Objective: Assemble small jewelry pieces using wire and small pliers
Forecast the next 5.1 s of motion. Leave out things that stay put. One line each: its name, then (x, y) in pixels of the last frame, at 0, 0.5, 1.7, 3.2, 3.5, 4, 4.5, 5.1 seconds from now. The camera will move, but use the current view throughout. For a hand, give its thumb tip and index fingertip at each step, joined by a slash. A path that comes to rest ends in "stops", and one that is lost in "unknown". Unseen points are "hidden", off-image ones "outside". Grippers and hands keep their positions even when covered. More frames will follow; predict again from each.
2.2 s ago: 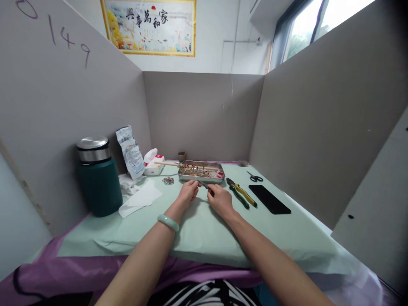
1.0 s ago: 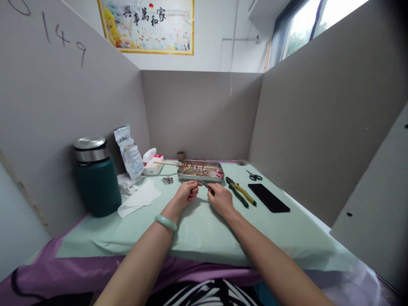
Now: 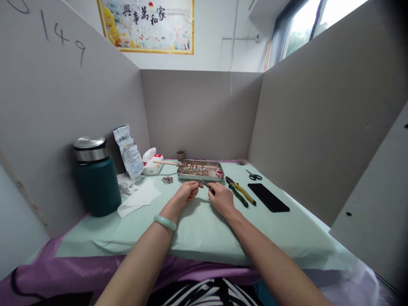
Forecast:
left hand: (200, 184)/(201, 187) (200, 183)/(201, 187) (199, 186)/(201, 189) (199, 186)/(201, 191) (198, 190)/(200, 196) (202, 185)/(203, 191) stops

